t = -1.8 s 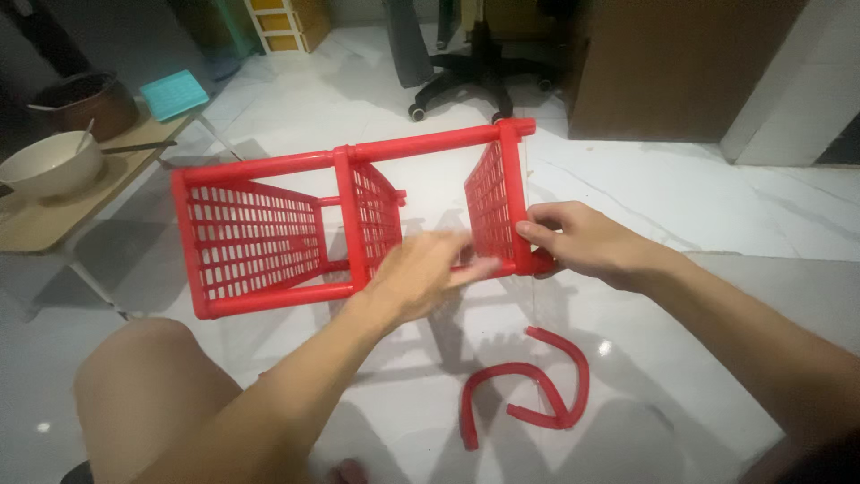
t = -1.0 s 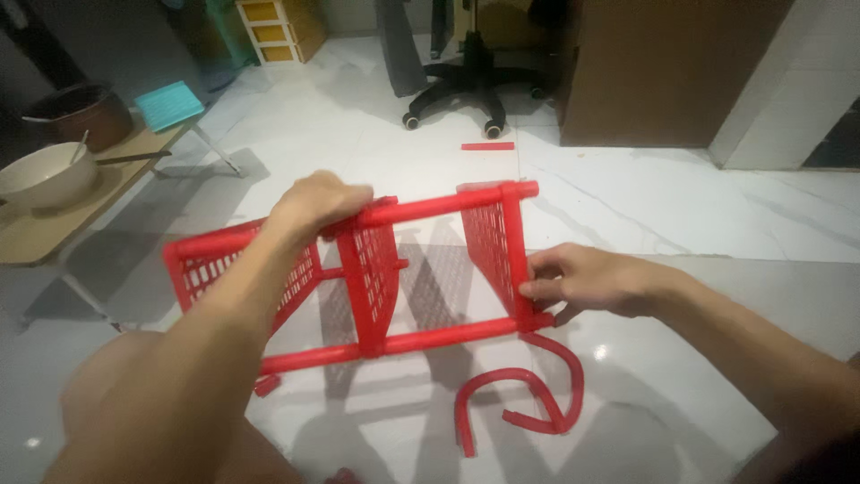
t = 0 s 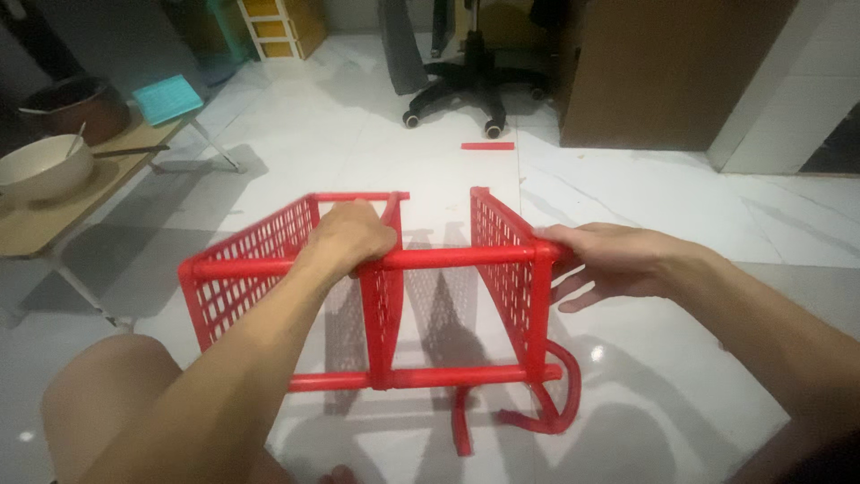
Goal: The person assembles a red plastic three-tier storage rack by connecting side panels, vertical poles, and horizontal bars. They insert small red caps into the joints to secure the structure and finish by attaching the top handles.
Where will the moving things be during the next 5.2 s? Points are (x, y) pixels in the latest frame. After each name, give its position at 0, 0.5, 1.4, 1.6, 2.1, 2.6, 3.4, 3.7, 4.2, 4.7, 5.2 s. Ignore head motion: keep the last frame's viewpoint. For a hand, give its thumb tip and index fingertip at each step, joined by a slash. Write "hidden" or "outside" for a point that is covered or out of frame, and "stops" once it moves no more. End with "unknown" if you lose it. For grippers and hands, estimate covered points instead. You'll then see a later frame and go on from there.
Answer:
red plastic three-tier rack: (380, 296) (377, 244) (392, 269) (401, 271) (416, 271) (421, 245) (389, 256) (391, 263) (398, 265) (391, 273) (366, 273)
red U-shaped handle: (503, 375) (503, 375) (503, 375) (503, 375) (503, 375) (503, 375) (503, 375) (503, 375) (497, 370) (500, 362) (552, 311)
left hand: (380, 237)/(368, 245) (407, 219)/(406, 218) (434, 261)/(433, 264) (457, 280)/(456, 282) (488, 264)/(475, 259) (354, 127)/(340, 143) (424, 166)/(390, 172) (460, 226)/(421, 223) (481, 281)/(451, 261) (482, 274)/(469, 258) (463, 241)/(473, 222)
right hand: (535, 230)/(543, 262) (500, 340)/(501, 356) (458, 209)/(449, 248) (463, 231)/(457, 251) (478, 246)/(461, 249) (502, 238)/(486, 238) (523, 263)/(508, 275) (542, 312)/(530, 322) (531, 402)/(532, 405) (536, 383)/(538, 379) (555, 275)/(552, 295)

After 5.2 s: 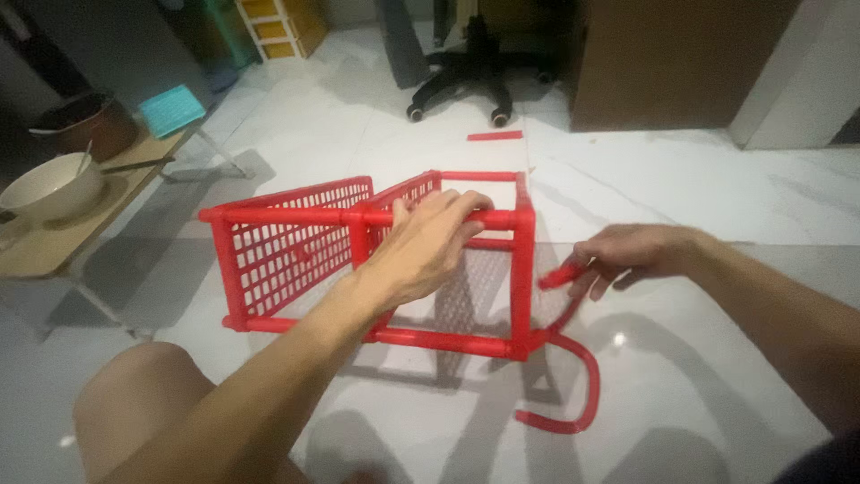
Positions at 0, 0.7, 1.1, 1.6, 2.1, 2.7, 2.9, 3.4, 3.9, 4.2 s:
red plastic three-tier rack: (383, 262) (374, 258) (368, 260) (360, 263) (359, 263) (367, 256) (366, 256) (369, 232) (369, 211) (370, 209)
red U-shaped handle: (580, 289) (670, 334) (672, 332) hidden hidden hidden (627, 329) (626, 241) hidden hidden
left hand: (480, 225)/(488, 206) (480, 216)/(474, 200) (479, 217)/(471, 208) (474, 221)/(462, 219) (474, 227)/(466, 214) (509, 296)/(486, 261) (514, 337)/(472, 306) (512, 298)/(498, 285) (511, 273)/(501, 256) (509, 273)/(497, 255)
right hand: (573, 258)/(570, 279) (568, 200)/(589, 206) (543, 199)/(559, 196) (528, 202)/(541, 224) (531, 213)/(532, 206) (533, 199)/(539, 213) (538, 194)/(538, 204) (563, 145)/(565, 114) (530, 255)/(525, 241) (529, 272)/(516, 255)

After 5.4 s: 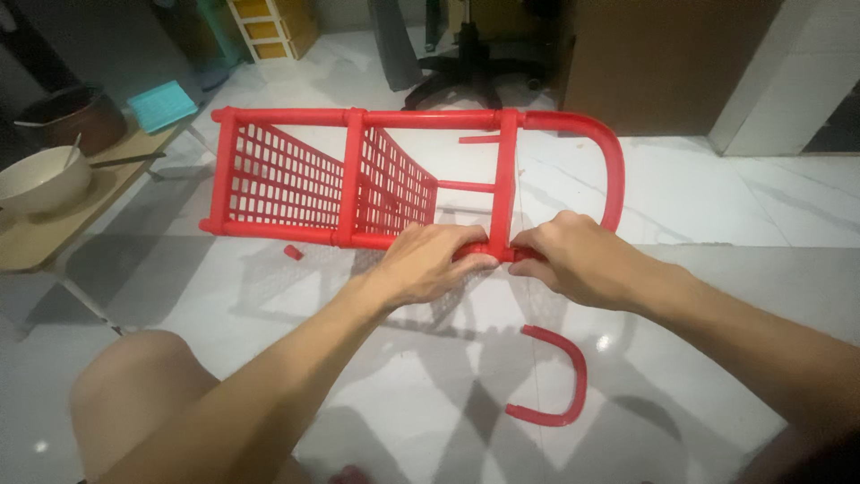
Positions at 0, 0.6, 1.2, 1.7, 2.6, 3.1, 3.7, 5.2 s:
red plastic three-tier rack: (374, 181) (374, 186) (373, 185) (373, 183) (371, 190) (363, 209) (350, 238) (351, 243)
red U-shaped handle: (615, 181) (613, 186) (613, 192) (611, 184) (609, 193) (605, 230) (589, 262) (575, 258)
left hand: (495, 264)/(485, 247) (495, 268)/(488, 251) (493, 269)/(485, 249) (492, 267)/(485, 253) (498, 273)/(484, 259) (491, 268)/(474, 268) (462, 197)/(453, 188) (484, 326)/(455, 315)
right hand: (515, 272)/(511, 256) (506, 279)/(514, 263) (523, 283)/(520, 270) (514, 273)/(515, 263) (514, 291)/(527, 284) (543, 149)/(548, 169) (524, 183)/(529, 195) (506, 187)/(513, 207)

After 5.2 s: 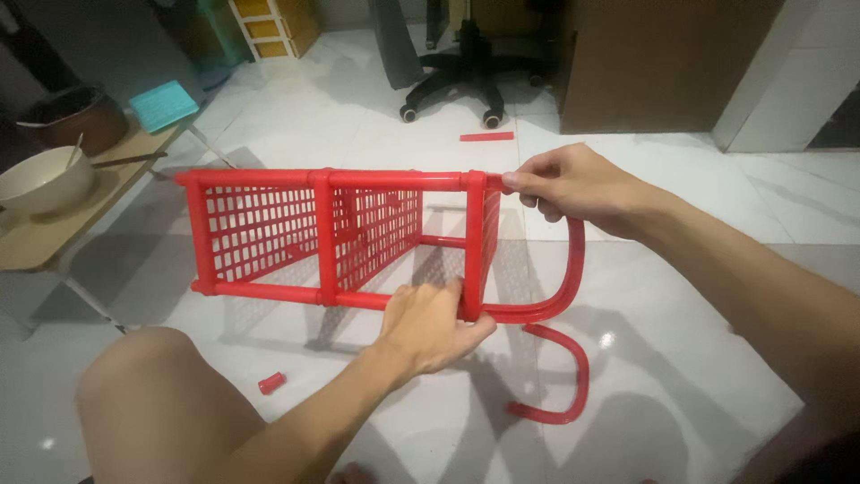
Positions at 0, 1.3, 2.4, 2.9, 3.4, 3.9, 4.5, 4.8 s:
red plastic three-tier rack: (352, 239) (362, 258) (425, 262) (460, 250) (472, 224) (471, 215) (476, 214) (485, 217)
red U-shaped handle: (576, 253) (727, 213) stops
small red cap: (271, 383) (271, 383) (271, 383) (271, 383) (271, 383) (300, 345) (335, 296) (354, 271)
left hand: (486, 321)/(457, 310) (487, 372)/(469, 349) (399, 281)/(365, 218) (424, 249)/(418, 232) (294, 238)/(286, 237) (310, 375)/(299, 365) (333, 365)/(323, 365) (366, 273)/(363, 285)
right hand: (507, 181)/(515, 202) (476, 219)/(488, 244) (542, 215)/(556, 231) (473, 211)/(467, 176) (457, 258)/(436, 241) (440, 256)/(439, 246) (430, 245)/(432, 245) (440, 235)/(440, 237)

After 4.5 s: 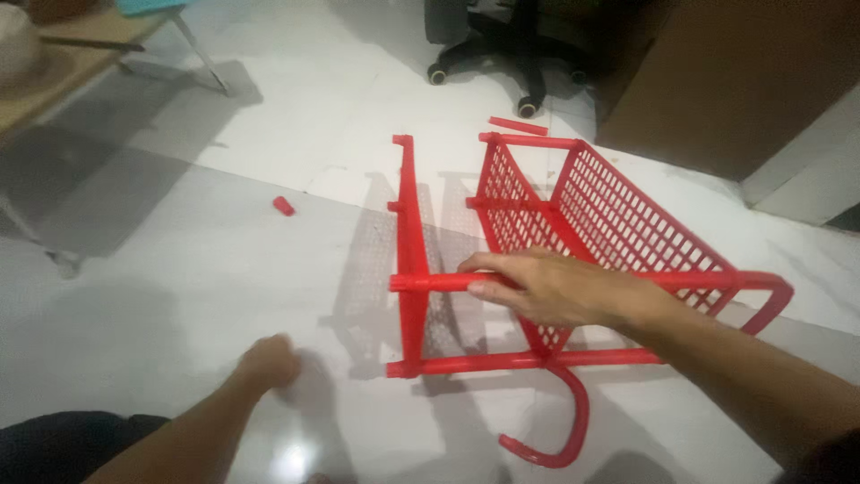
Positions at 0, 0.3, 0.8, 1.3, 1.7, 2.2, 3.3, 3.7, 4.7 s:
red plastic three-tier rack: (527, 262) (541, 273) (566, 278) (567, 288) (574, 292) (578, 292) (575, 292) stops
small red cap: (327, 305) (356, 286) (406, 305) (422, 300) (435, 304) (446, 318) (435, 307) (449, 299) (444, 283)
left hand: (296, 356)/(284, 352) (363, 280)/(355, 289) (414, 299)/(415, 281) (428, 290)/(425, 284) (440, 286)/(427, 298) (450, 286)/(429, 312) (443, 270)/(432, 308) (428, 274)/(405, 291) (422, 244)/(400, 273)
right hand: (465, 290)/(459, 279) (484, 285)/(474, 277) (494, 277)/(488, 261) (493, 294)/(483, 278) (501, 297)/(481, 279) (503, 301)/(489, 282) (501, 299)/(493, 286) (507, 297)/(491, 280) (508, 285)/(496, 270)

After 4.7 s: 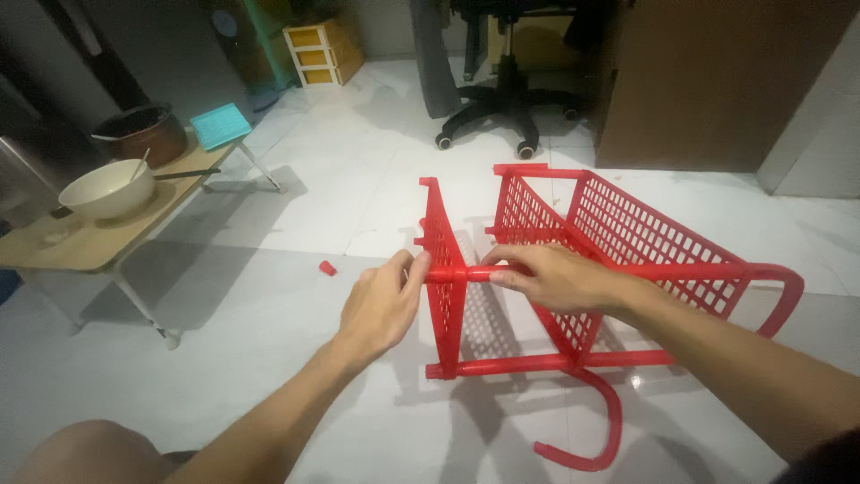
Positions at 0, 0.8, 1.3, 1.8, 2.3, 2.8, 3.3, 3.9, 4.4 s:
small red cap: (435, 274) (431, 281) (435, 280) (437, 281) (441, 282) (456, 290) stops
left hand: (422, 255)/(414, 284) (416, 247)/(414, 294) (415, 243)/(412, 289) (426, 244)/(423, 291) (422, 245)/(420, 286) (446, 274)/(419, 257) outside outside (409, 421)/(413, 406)
right hand: (495, 278)/(490, 272) (489, 284)/(485, 276) (489, 281)/(482, 276) (490, 282)/(482, 275) (491, 281)/(487, 273) (500, 286)/(500, 280) (509, 299)/(503, 289) (521, 306)/(510, 296) (536, 325)/(528, 317)

